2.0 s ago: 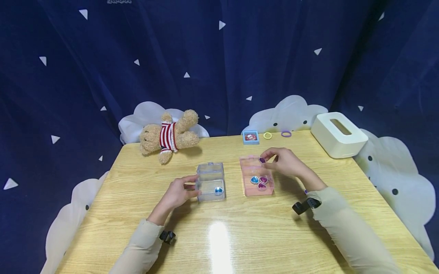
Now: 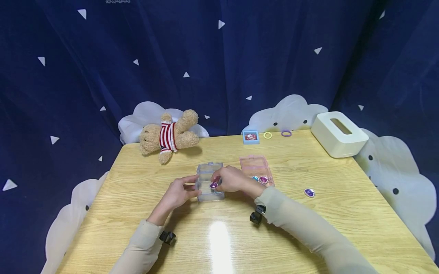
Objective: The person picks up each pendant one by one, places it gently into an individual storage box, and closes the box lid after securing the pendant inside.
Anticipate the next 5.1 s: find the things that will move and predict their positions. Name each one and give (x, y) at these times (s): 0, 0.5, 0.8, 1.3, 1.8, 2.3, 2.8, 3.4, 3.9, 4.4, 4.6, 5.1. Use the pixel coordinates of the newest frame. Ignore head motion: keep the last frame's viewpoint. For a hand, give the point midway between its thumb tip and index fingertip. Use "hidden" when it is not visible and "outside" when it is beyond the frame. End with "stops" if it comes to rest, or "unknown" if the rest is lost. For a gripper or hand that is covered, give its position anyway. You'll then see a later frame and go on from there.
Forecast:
purple heart pendant: (310, 193) (310, 193) (310, 193) (310, 193) (310, 193) (310, 193) (310, 193) (310, 193) (310, 193) (310, 193) (308, 191) (303, 184)
right hand: (216, 187) (216, 188) (216, 188) (218, 185) (227, 178) (245, 172) (268, 171) (292, 179) (303, 187) (308, 192) (307, 191) (303, 184)

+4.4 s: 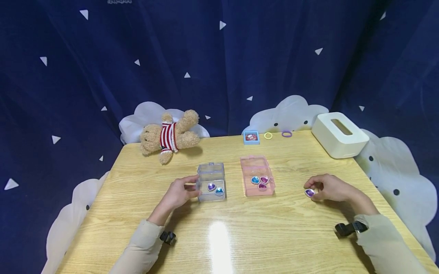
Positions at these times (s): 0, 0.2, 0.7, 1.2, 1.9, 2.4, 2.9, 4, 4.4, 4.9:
purple heart pendant: (310, 193) (309, 192) (303, 184) (286, 176) (255, 170) (234, 173) (220, 177) (216, 185) stops
right hand: (309, 193) (308, 192) (303, 185) (287, 178) (258, 172) (235, 174) (222, 178) (218, 187) (217, 186) (219, 180)

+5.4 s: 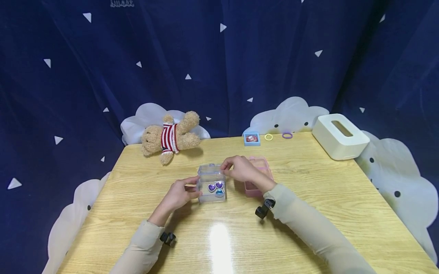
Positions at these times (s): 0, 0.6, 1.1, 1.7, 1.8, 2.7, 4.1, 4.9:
right hand: (224, 172) (224, 171) (224, 168) (228, 162) (227, 162) (222, 171) (223, 175) (225, 175)

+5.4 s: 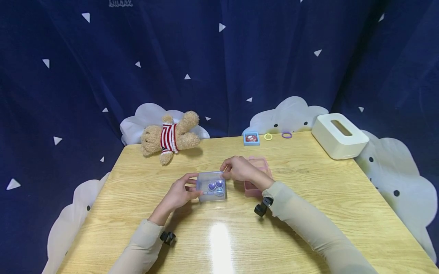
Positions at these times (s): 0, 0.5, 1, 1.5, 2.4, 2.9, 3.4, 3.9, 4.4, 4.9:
left hand: (203, 183) (203, 183) (201, 178) (217, 175) (248, 181) stops
right hand: (223, 174) (225, 174) (235, 162) (251, 156) (266, 156) (269, 161) (270, 161) (271, 158) (273, 155) (271, 163)

